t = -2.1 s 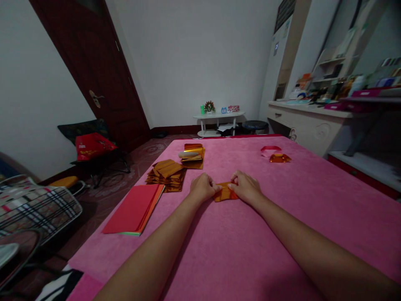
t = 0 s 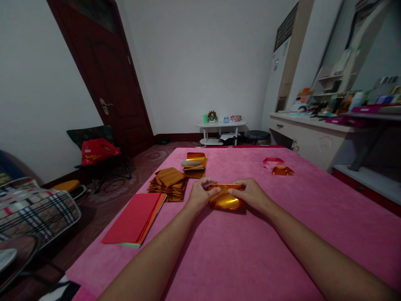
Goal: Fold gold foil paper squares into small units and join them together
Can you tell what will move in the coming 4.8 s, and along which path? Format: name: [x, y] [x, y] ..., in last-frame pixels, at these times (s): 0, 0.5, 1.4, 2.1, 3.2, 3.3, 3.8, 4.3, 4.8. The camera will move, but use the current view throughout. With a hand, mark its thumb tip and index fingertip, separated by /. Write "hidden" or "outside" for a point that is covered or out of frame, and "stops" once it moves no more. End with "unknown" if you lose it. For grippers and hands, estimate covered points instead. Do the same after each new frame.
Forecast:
gold foil paper square with a white back: [226, 198] [228, 204] [229, 205] [231, 197] [225, 191] [224, 181] [224, 181] [229, 181] [222, 178]
left hand: [224, 190]/[218, 184] [224, 197]/[225, 179] [231, 197]/[226, 202] [228, 188]/[224, 195] [219, 185]/[215, 196] [216, 183]/[218, 195] [224, 190]/[226, 194] [229, 186]/[226, 194] [221, 182]/[218, 191]
right hand: [229, 191]/[232, 195] [228, 196]/[229, 200] [231, 195]/[233, 196] [234, 188]/[233, 187] [231, 188]/[228, 177] [233, 182]/[230, 182] [232, 181]/[231, 184] [226, 180]/[233, 197] [245, 171]/[239, 185]

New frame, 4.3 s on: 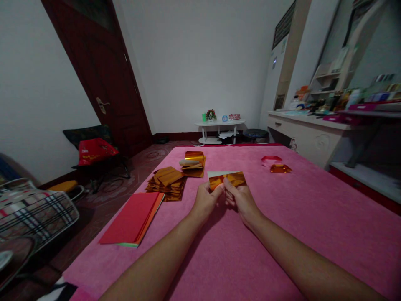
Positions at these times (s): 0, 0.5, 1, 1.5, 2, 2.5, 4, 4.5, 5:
gold foil paper square with a white back: [226, 180] [219, 177] [226, 178] [225, 181] [224, 189] [227, 176] [223, 189] [221, 198] [217, 192]
left hand: [227, 184]/[223, 192] [218, 181]/[216, 190] [201, 173]/[209, 176] [212, 180]/[213, 182] [212, 181]/[214, 184] [217, 182]/[207, 174] [220, 186]/[217, 187] [216, 191]/[213, 193] [213, 185]/[212, 186]
right hand: [224, 179]/[230, 196] [243, 170]/[237, 183] [233, 178]/[234, 185] [241, 172]/[230, 180] [232, 183]/[229, 183] [236, 176]/[235, 175] [231, 178]/[228, 178] [236, 192]/[234, 190] [232, 193]/[221, 190]

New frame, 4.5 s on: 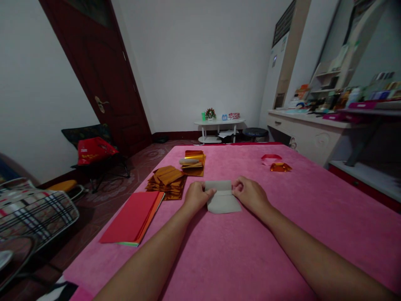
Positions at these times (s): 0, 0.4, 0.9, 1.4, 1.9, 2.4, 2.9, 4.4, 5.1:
gold foil paper square with a white back: [222, 196] [217, 191] [217, 199] [217, 195] [216, 193] [215, 193] [217, 194] [220, 175] [223, 176]
left hand: [216, 190]/[214, 192] [213, 184]/[212, 185] [212, 195]/[207, 181] [213, 204]/[211, 204] [211, 198]/[204, 201] [209, 201]/[205, 187] [210, 202]/[207, 190] [214, 178]/[215, 186] [217, 183]/[215, 185]
right hand: [236, 191]/[234, 188] [233, 192]/[222, 189] [232, 204]/[221, 202] [225, 199]/[220, 203] [227, 195]/[232, 199] [226, 196]/[229, 197] [225, 194]/[229, 195] [233, 178]/[232, 185] [234, 180]/[235, 183]

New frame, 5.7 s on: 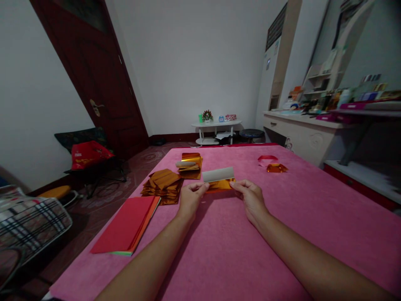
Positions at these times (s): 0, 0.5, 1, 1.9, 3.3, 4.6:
gold foil paper square with a white back: [219, 179] [219, 179] [220, 179] [219, 180] [220, 195] [219, 195]
left hand: [211, 183]/[209, 188] [210, 184]/[210, 187] [210, 185]/[209, 188] [207, 185]/[205, 188] [210, 198]/[215, 199] [213, 205]/[215, 199]
right hand: [232, 183]/[234, 186] [233, 183]/[236, 187] [232, 182]/[235, 186] [231, 182]/[234, 187] [234, 195]/[228, 195] [226, 198]/[228, 194]

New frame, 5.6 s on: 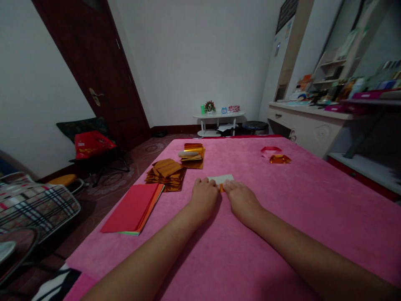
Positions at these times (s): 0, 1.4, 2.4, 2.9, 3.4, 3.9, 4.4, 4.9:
gold foil paper square with a white back: [221, 182] [221, 183] [225, 183] [222, 180] [214, 186] [216, 194] stops
left hand: [219, 192]/[219, 192] [217, 189]/[209, 189] [219, 192]/[209, 171] [217, 181]/[216, 178] [207, 174]/[205, 168] [210, 187]/[213, 182] [220, 210]/[223, 202] [219, 210]/[228, 209]
right hand: [227, 191]/[222, 191] [231, 188]/[232, 183] [230, 185]/[234, 168] [227, 182]/[228, 170] [222, 185]/[222, 185] [228, 194]/[224, 192] [226, 199]/[224, 197] [229, 201]/[224, 198]

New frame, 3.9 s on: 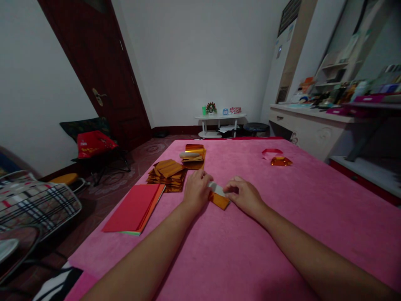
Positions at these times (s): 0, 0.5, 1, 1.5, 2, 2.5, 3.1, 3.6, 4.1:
left hand: [211, 188]/[215, 183] [221, 211]/[225, 203] [221, 211]/[229, 210] [220, 210]/[227, 210] [224, 206]/[227, 206] [219, 201]/[218, 203] [219, 200]/[215, 202] stops
right hand: [230, 195]/[225, 193] [228, 200]/[225, 198] [230, 202]/[225, 199] [231, 204]/[226, 199] [231, 203]/[226, 199] [231, 203]/[225, 199] [231, 204]/[226, 202] [230, 204]/[228, 206] [230, 202]/[230, 207]

